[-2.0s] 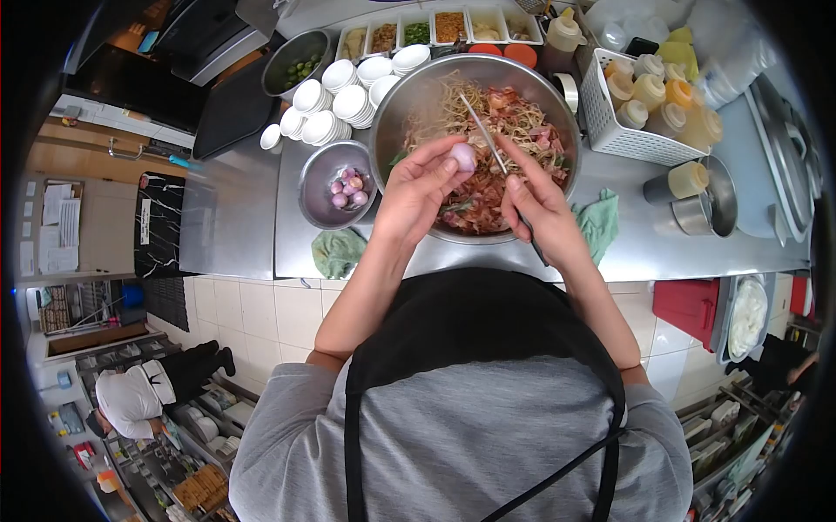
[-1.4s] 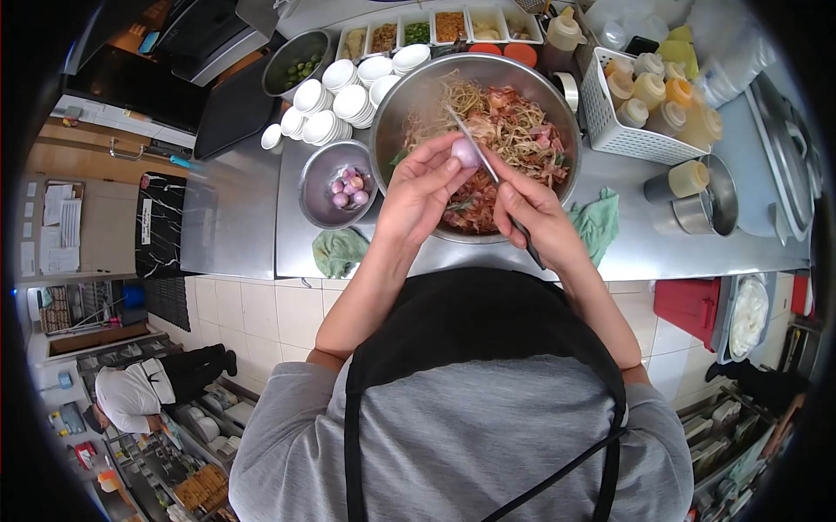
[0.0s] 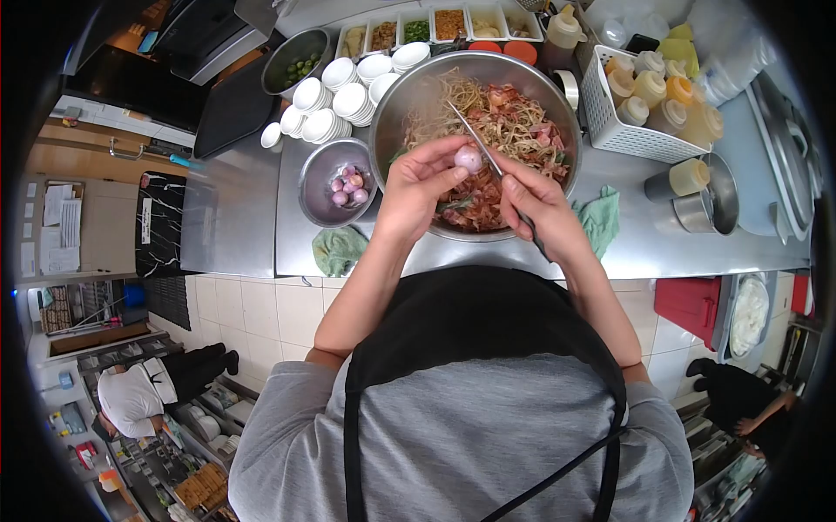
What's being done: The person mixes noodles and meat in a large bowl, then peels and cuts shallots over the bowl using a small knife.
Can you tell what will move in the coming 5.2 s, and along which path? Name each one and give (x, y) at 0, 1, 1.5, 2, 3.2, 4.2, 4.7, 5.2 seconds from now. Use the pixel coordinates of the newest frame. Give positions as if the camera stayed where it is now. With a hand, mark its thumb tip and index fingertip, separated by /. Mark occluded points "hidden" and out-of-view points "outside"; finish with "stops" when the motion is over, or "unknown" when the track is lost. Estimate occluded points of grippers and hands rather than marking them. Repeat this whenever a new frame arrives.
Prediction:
small knife with black handle: (498, 172) (503, 160) (496, 169) (495, 163) (503, 166) (477, 170) (495, 148) (494, 152)
left hand: (463, 172)/(463, 140) (439, 163)/(450, 142) (448, 166)/(458, 141) (443, 163)/(453, 137) (447, 166)/(460, 142) stops
right hand: (505, 181)/(486, 155) (521, 177)/(507, 147) (505, 182)/(483, 156) (503, 178)/(486, 148) (511, 176)/(490, 153) (495, 186)/(477, 155) (509, 174)/(496, 142) (511, 174)/(493, 149)

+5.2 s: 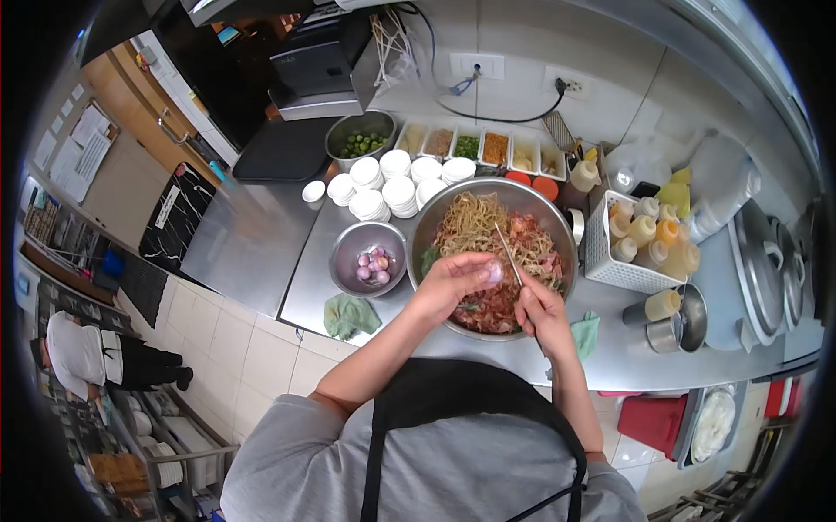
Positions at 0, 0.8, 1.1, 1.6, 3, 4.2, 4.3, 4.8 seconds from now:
small knife with black handle: (516, 271) (514, 277) (522, 263) (514, 280) (528, 280) (504, 286) (505, 286) (521, 252)
purple shallot: (492, 273) (496, 272) (464, 258) hidden hidden hidden hidden hidden
purple shallot: hidden hidden hidden hidden (461, 272) (487, 272) (488, 272) (483, 266)
left hand: (485, 272)/(494, 259) (484, 270)/(497, 258) (455, 258)/(465, 243) (442, 287)/(439, 279) (466, 276)/(468, 254) (493, 272)/(494, 262) (493, 274)/(494, 264) (479, 272)/(486, 253)
right hand: (525, 290)/(515, 269) (521, 292)/(512, 268) (530, 284)/(524, 263) (520, 293)/(518, 273) (536, 280)/(526, 293) (506, 300)/(509, 270) (507, 298)/(509, 270) (527, 273)/(528, 253)

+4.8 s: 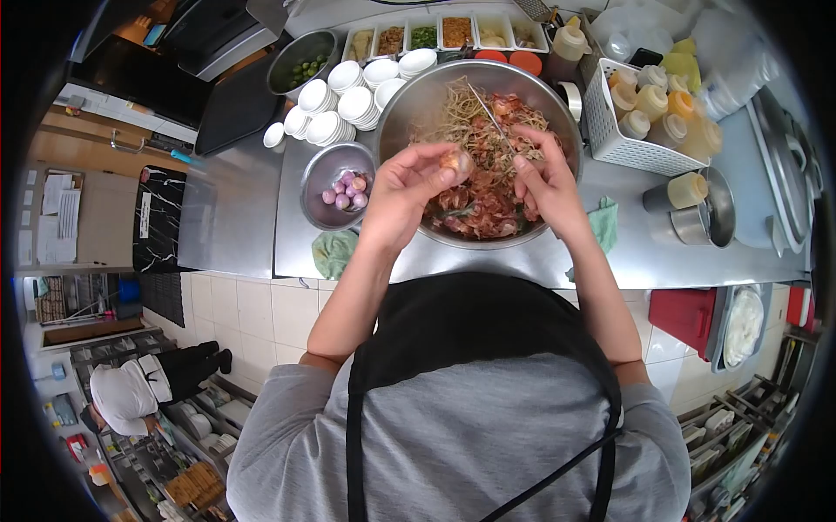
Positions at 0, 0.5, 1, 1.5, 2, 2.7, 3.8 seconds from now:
small knife with black handle: (504, 137) (509, 153) (484, 181) (481, 174) (492, 177) (490, 179) (488, 184)
purple shallot: (453, 163) (452, 155) (465, 157) (468, 178) (466, 159) (463, 156) (466, 164)
left hand: (449, 173)/(454, 146) (444, 159)/(452, 133) (452, 163)/(465, 143) (461, 180)/(466, 157) (462, 167)/(460, 139) (467, 171)/(462, 141) (460, 169)/(471, 149)
right hand: (516, 162)/(514, 136) (519, 173)/(507, 139) (497, 203)/(484, 156) (493, 191)/(489, 164) (498, 184)/(485, 161) (501, 190)/(492, 153) (502, 203)/(488, 162)

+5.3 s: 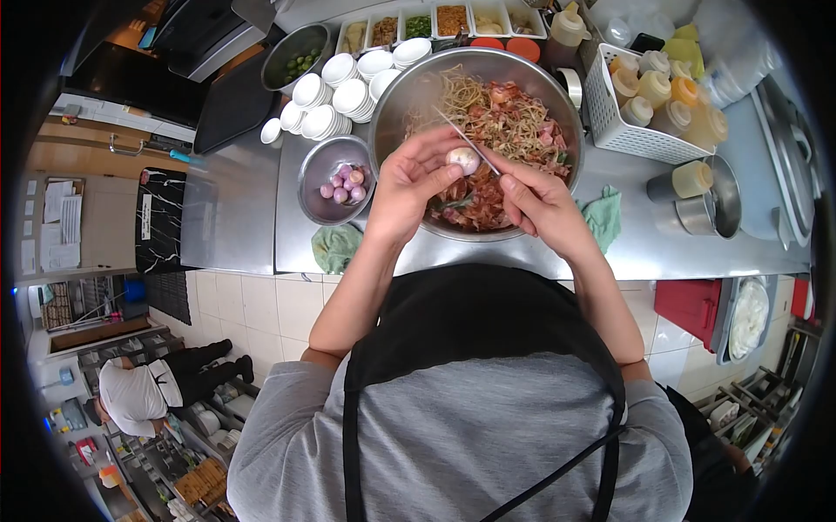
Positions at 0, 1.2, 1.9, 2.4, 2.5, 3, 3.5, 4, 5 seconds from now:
small knife with black handle: (492, 168) (512, 155) (488, 170) (509, 144) (512, 141) (529, 139) (488, 167) (502, 157) (493, 156)
purple shallot: (462, 161) (466, 152) (460, 151) (462, 147) (460, 145) (451, 141) (459, 150) (464, 156) (444, 159)
left hand: (459, 168)/(458, 132) (453, 158)/(463, 133) (457, 158)/(462, 133) (446, 153)/(455, 126) (445, 148)/(456, 126) (431, 143)/(445, 127) (443, 149)/(458, 133) (449, 153)/(464, 134) (436, 168)/(438, 131)
right hand: (505, 182)/(484, 154) (521, 168)/(506, 136) (507, 176)/(492, 144) (519, 165)/(504, 137) (522, 163)/(508, 135) (540, 160)/(531, 133) (504, 177)/(488, 144) (515, 169)/(494, 143) (501, 173)/(487, 145)

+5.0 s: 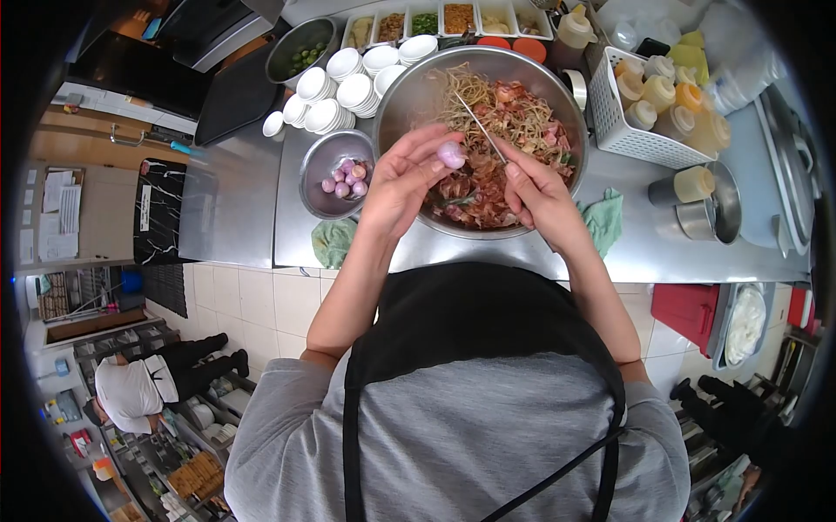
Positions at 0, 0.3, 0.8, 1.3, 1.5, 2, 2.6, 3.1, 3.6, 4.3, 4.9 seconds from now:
small knife with black handle: (499, 154) (472, 177) (500, 151) (513, 157) (521, 151) (476, 166) (477, 166) (497, 144) (493, 143) (486, 159) (485, 152)
purple shallot: (451, 155) (449, 156) (439, 155) (337, 165) hidden hidden hidden hidden hidden hidden hidden
purple shallot: hidden hidden hidden hidden hidden (447, 154) (455, 154) (464, 152) (462, 141) (468, 143) (475, 150)
left hand: (442, 164)/(445, 127) (457, 169)/(447, 129) (445, 163)/(434, 126) (422, 171)/(424, 169) (427, 175)/(425, 172) (452, 167)/(446, 143) (459, 166)/(451, 143) (469, 170)/(467, 141) (455, 150)/(447, 126) (457, 144)/(462, 130) (472, 153)/(470, 133)
right hand: (507, 171)/(493, 143) (483, 189)/(471, 150) (509, 169)/(494, 142) (525, 177)/(514, 149) (533, 175)/(521, 152) (488, 178)/(480, 139) (487, 181)/(480, 140) (504, 161)/(500, 136) (505, 166)/(490, 131) (501, 179)/(490, 133) (497, 172)/(491, 149)

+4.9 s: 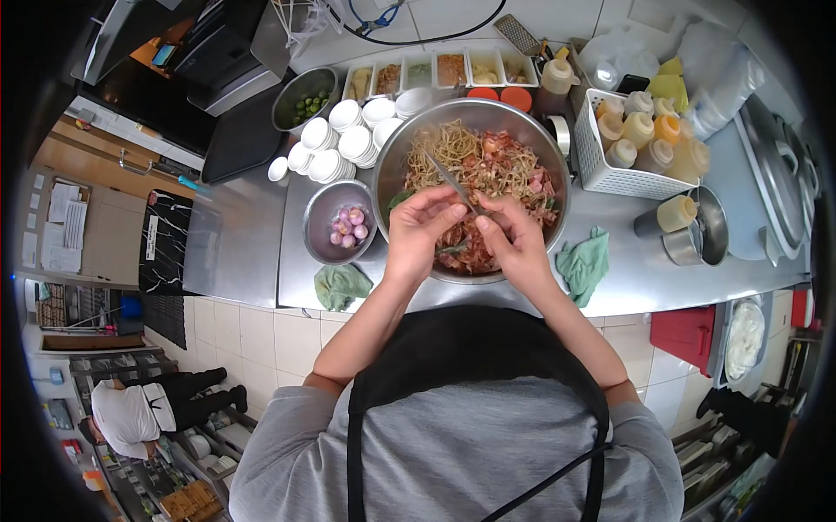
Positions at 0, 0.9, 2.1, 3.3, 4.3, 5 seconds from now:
small knife with black handle: (470, 206) (500, 178) (490, 214) (488, 212) (489, 201) (501, 193)
left hand: (459, 208)/(456, 190) (448, 194)/(452, 173) (454, 204)/(462, 184) (460, 204)/(462, 184) (457, 203)/(461, 182) (450, 198)/(454, 179)
right hand: (480, 224)/(476, 203) (510, 202)/(504, 185) (498, 222)/(479, 197) (497, 219)/(478, 199) (496, 215)/(484, 192) (511, 209)/(506, 181)

